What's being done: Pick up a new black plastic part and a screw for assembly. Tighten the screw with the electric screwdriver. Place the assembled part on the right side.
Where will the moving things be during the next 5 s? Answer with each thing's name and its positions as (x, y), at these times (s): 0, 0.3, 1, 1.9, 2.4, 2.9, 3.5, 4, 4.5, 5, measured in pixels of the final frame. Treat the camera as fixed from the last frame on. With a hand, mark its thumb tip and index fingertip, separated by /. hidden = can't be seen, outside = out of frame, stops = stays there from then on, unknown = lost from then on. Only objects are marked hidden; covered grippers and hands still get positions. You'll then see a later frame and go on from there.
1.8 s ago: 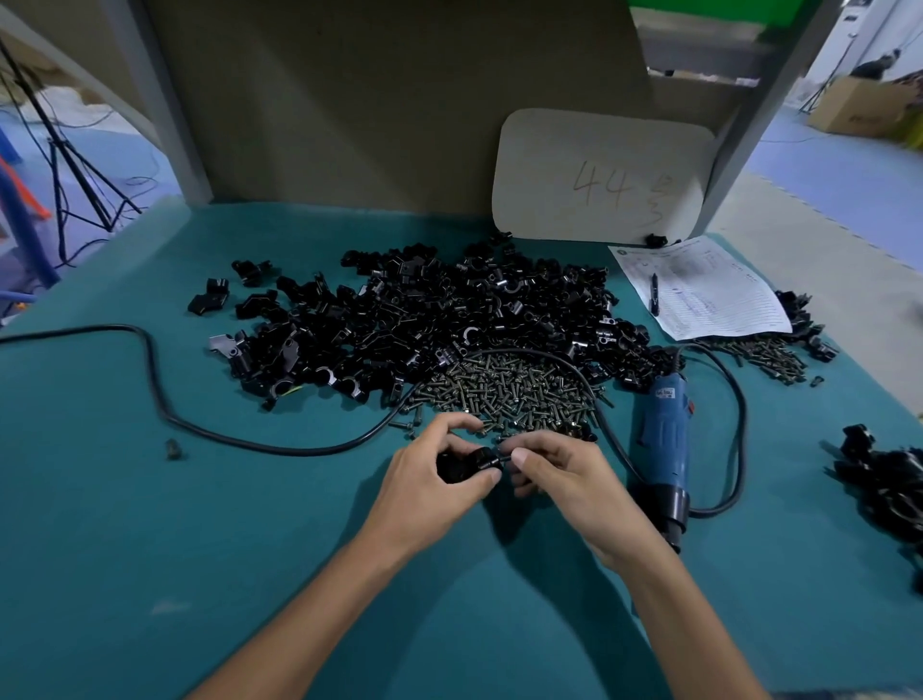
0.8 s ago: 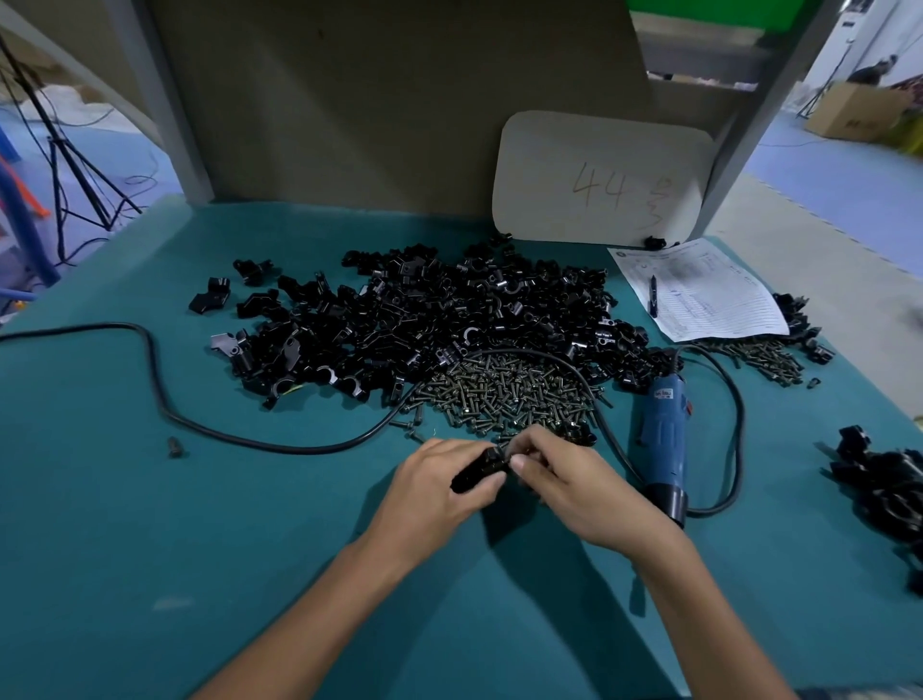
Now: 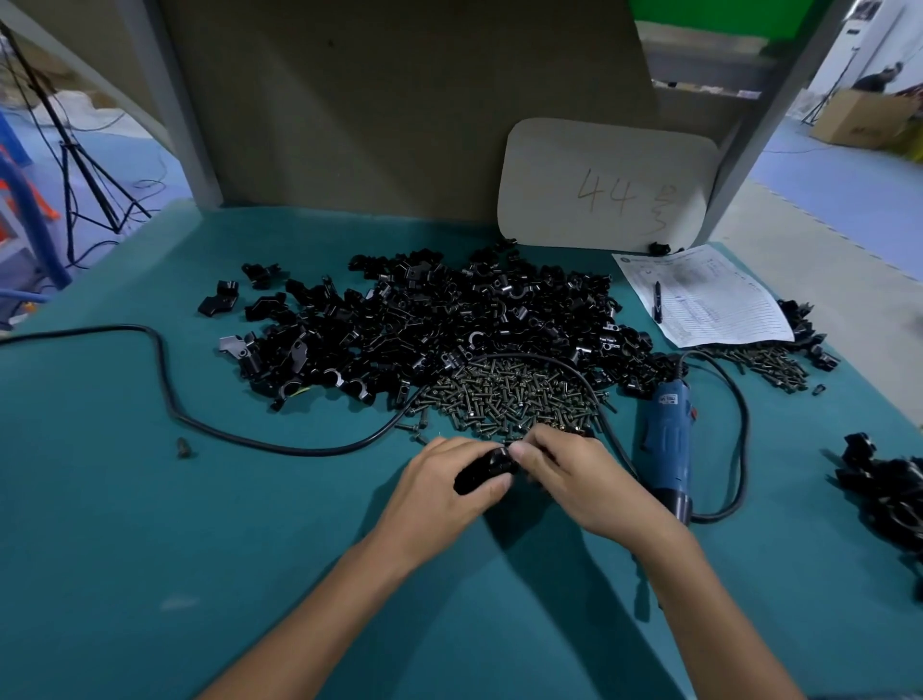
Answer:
blue electric screwdriver: (669, 466) (669, 463) (649, 441) (636, 445) (635, 448) (633, 449) (631, 449) (643, 438) (627, 472) (633, 480)
black plastic clamp assembly: (485, 468) (478, 458) (488, 469) (493, 482) (495, 479) (495, 480) (496, 480) (493, 487) (470, 454) (742, 481)
small metal screw: (509, 452) (509, 457) (510, 468) (510, 479) (512, 477) (511, 478) (511, 479) (514, 479) hidden hidden
left hand: (508, 475)/(507, 450) (499, 457)/(488, 457) (505, 476)/(487, 476) (506, 487)/(485, 486) (523, 493)/(494, 481) (523, 494)/(491, 483) (524, 496)/(492, 483) (526, 497)/(491, 495) (503, 467)/(480, 453) (508, 440)/(486, 398)
right hand: (512, 444)/(525, 469) (646, 449)/(703, 429) (709, 414)/(654, 407) (684, 414)/(640, 420) (680, 420)/(636, 426) (676, 421)/(632, 418) (676, 420)/(630, 416) (704, 413)/(645, 404) (624, 448)/(654, 429) (710, 463)/(748, 457)

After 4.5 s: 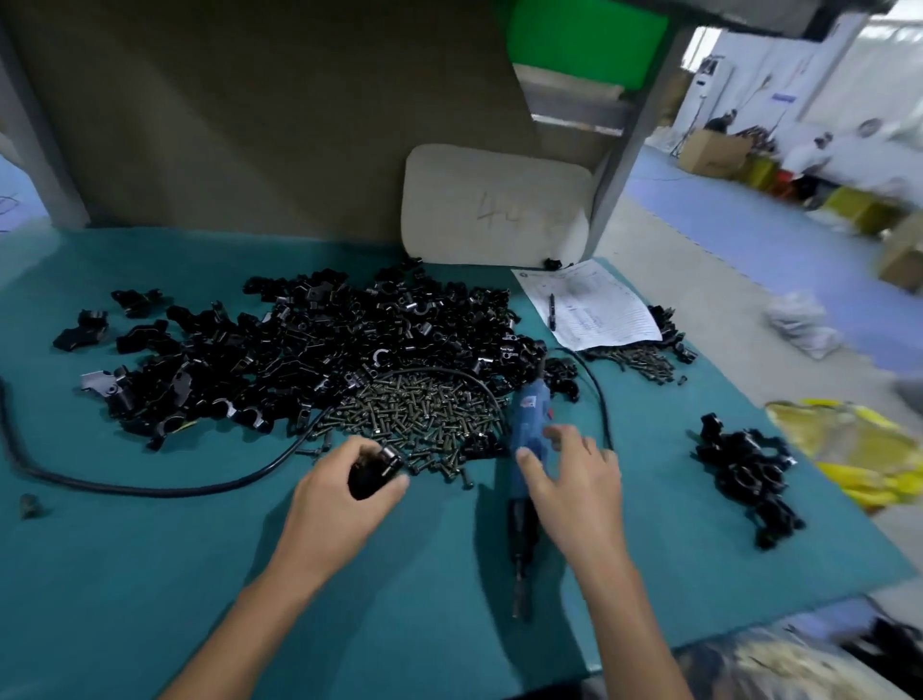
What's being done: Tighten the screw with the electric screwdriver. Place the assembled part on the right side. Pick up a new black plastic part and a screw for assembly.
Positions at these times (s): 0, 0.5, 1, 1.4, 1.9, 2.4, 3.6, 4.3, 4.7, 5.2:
black plastic clamp assembly: (374, 471) (615, 464) (737, 461) hidden hidden hidden hidden hidden hidden hidden
black plastic clamp half: hidden hidden hidden (238, 412) (289, 396) (319, 465) (376, 475) (363, 483) stops
black plastic clamp half: hidden hidden (485, 447) (476, 440) (471, 442) (458, 431) (405, 462) (395, 470) stops
left hand: (408, 479)/(383, 468) (409, 451)/(386, 413) (277, 436)/(239, 393) (241, 419)/(237, 403) (266, 405)/(280, 390) (339, 428)/(341, 417) (401, 476)/(395, 429) (396, 483)/(387, 448) (396, 484)/(386, 451) (396, 484)/(387, 455)
right hand: (520, 447)/(546, 426) (588, 451)/(620, 442) (676, 495)/(710, 471) (466, 439)/(464, 421) (473, 446)/(470, 425) (466, 410)/(441, 402) (414, 469)/(401, 434) (403, 482)/(391, 467) (402, 480)/(392, 464) (432, 437)/(435, 425)

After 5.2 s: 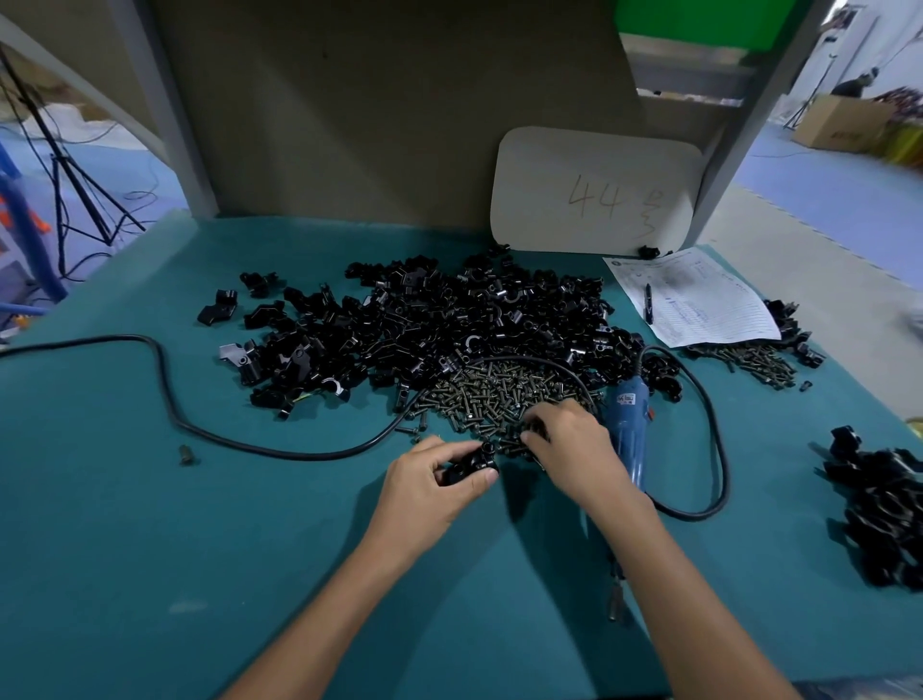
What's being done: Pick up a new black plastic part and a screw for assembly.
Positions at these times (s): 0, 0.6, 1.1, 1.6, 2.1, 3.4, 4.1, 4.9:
right hand: (525, 427)/(527, 415) (523, 427)/(512, 422) (557, 425)/(536, 417) (505, 456)/(498, 460) (501, 464)/(499, 446) (501, 463)/(497, 466) (499, 462)/(495, 455) (623, 431)/(646, 418)

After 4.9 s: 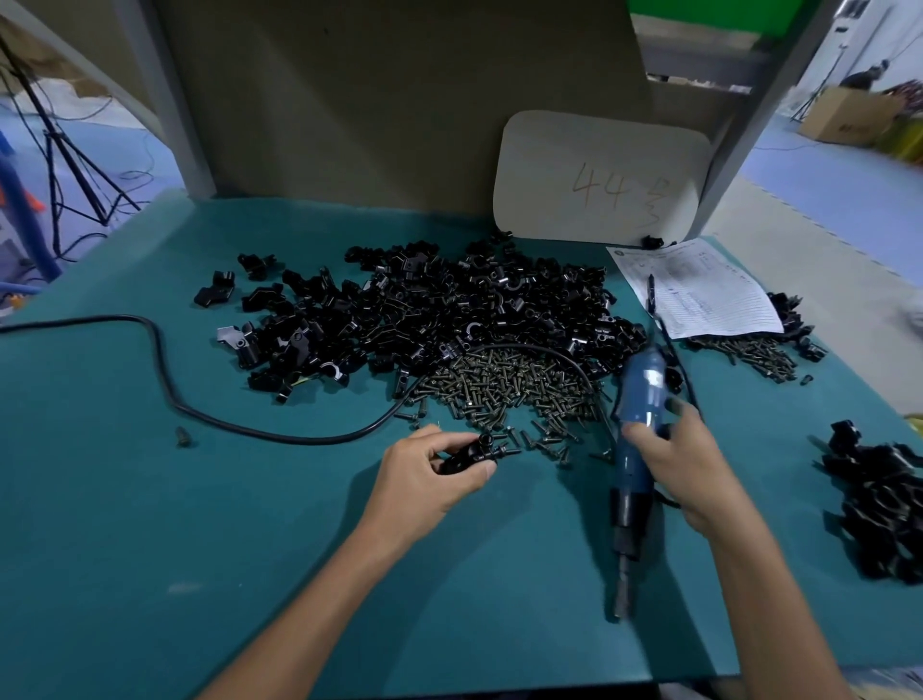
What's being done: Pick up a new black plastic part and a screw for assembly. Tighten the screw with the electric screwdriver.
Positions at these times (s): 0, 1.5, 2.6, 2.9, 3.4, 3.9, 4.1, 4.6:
blue electric screwdriver: (635, 462) (633, 434) (617, 437) (615, 436) (613, 437) (613, 436) (615, 436) (675, 446)
black plastic clamp half: (461, 458) (471, 461) (460, 466) (458, 466) (458, 467) (457, 467) (459, 470) (448, 427)
black plastic clamp half: (480, 447) (483, 453) (481, 459) (481, 457) (480, 458) (480, 458) (481, 462) (456, 434)
left hand: (491, 461)/(482, 437) (495, 469)/(488, 452) (488, 476)/(482, 451) (490, 476)/(484, 451) (490, 476)/(482, 451) (489, 476)/(482, 450) (487, 480)/(480, 458) (449, 411)/(438, 401)
right hand: (624, 420)/(647, 408) (689, 413)/(667, 397) (659, 401)/(640, 406) (653, 401)/(631, 403) (652, 400)/(626, 405) (654, 400)/(631, 406) (657, 398)/(631, 405) (651, 398)/(679, 402)

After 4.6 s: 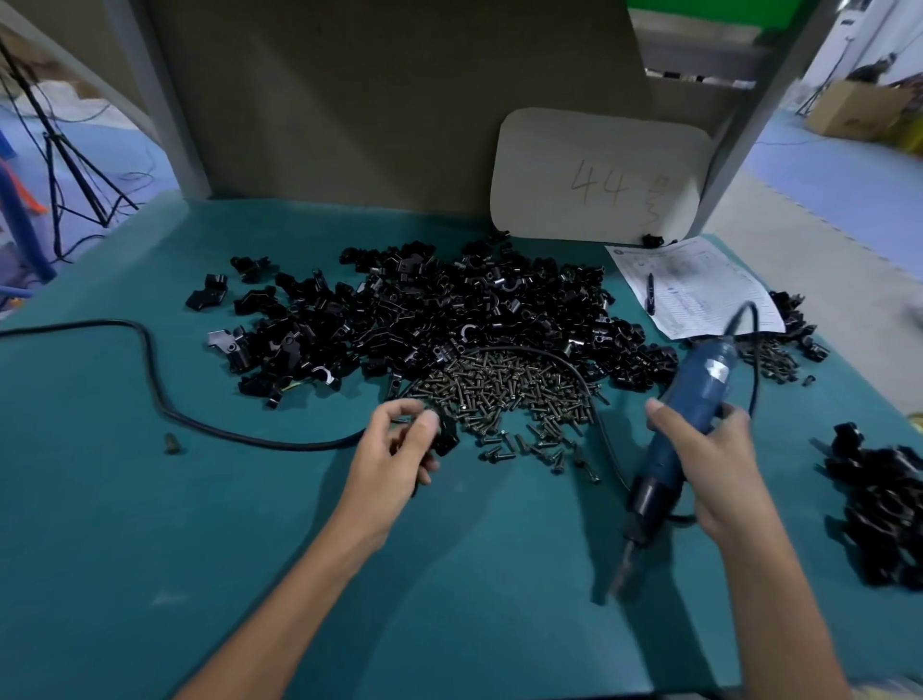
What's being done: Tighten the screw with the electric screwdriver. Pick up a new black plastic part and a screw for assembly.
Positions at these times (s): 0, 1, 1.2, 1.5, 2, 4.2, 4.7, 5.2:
blue electric screwdriver: (671, 452) (658, 463) (658, 463) (658, 463) (658, 463) hidden hidden (618, 439)
black plastic clamp half: (438, 433) (457, 467) (453, 465) (440, 465) (452, 467) (471, 489) (464, 482) (469, 492)
black plastic clamp half: (447, 440) (473, 467) (470, 461) (458, 458) (469, 458) (481, 485) (479, 476) (481, 487)
small metal screw: hidden (575, 452) (519, 458) (488, 456) (483, 456) (495, 484) (496, 474) (493, 488)
left hand: (439, 417)/(429, 406) (469, 447)/(470, 461) (490, 473)/(466, 462) (473, 467)/(460, 466) (480, 471)/(469, 456) (499, 497)/(472, 490) (495, 486)/(469, 487) (498, 498)/(471, 494)
right hand: (647, 401)/(676, 405) (582, 449)/(578, 456) (527, 456)/(519, 456) (500, 455)/(492, 450) (488, 459)/(482, 447) unknown

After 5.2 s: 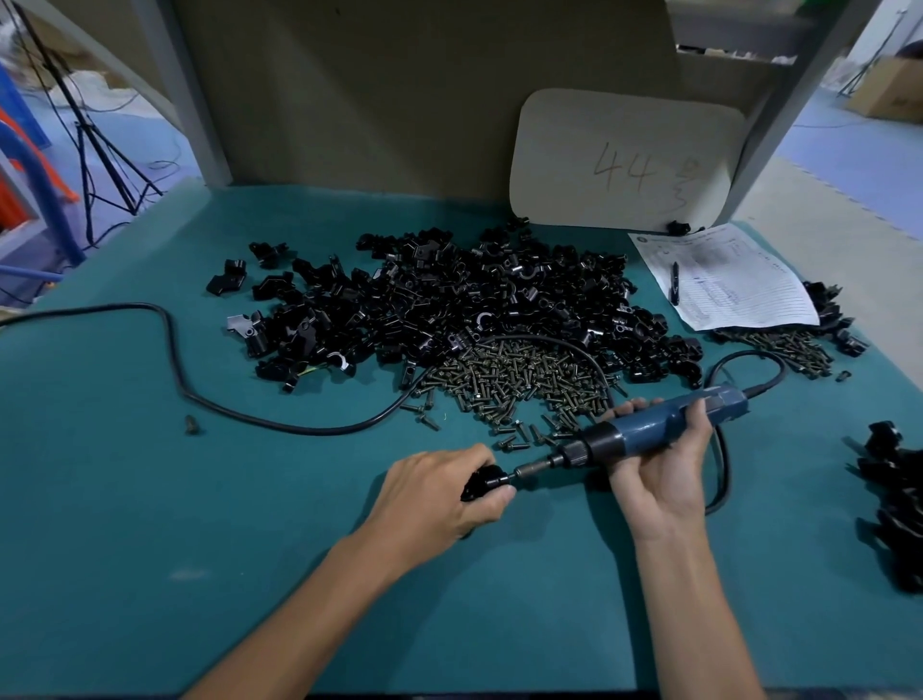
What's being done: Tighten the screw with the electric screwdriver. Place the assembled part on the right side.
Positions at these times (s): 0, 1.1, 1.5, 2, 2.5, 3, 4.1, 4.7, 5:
blue electric screwdriver: (636, 432) (631, 432) (628, 431) (626, 431) (633, 412) (647, 437) (622, 452) stops
black plastic clamp half: (482, 481) (485, 479) (484, 476) (484, 475) (474, 467) (477, 407) outside hidden hidden
black plastic clamp half: (493, 476) (495, 476) (494, 473) (494, 472) (487, 467) (489, 403) outside hidden hidden
left hand: (510, 488)/(484, 483) (518, 490)/(485, 478) (518, 490)/(484, 479) (518, 488)/(480, 479) (512, 469)/(492, 481) (507, 400)/(482, 423) (391, 331)/(350, 299) (359, 354)/(345, 334) (356, 373)/(331, 354)
right hand: (690, 395)/(650, 399) (676, 397)/(639, 402) (678, 397)/(641, 400) (675, 393)/(639, 399) (685, 368)/(637, 368) (616, 408)/(639, 417) (912, 481)/outside (584, 339)/(582, 320) (595, 312)/(589, 302)

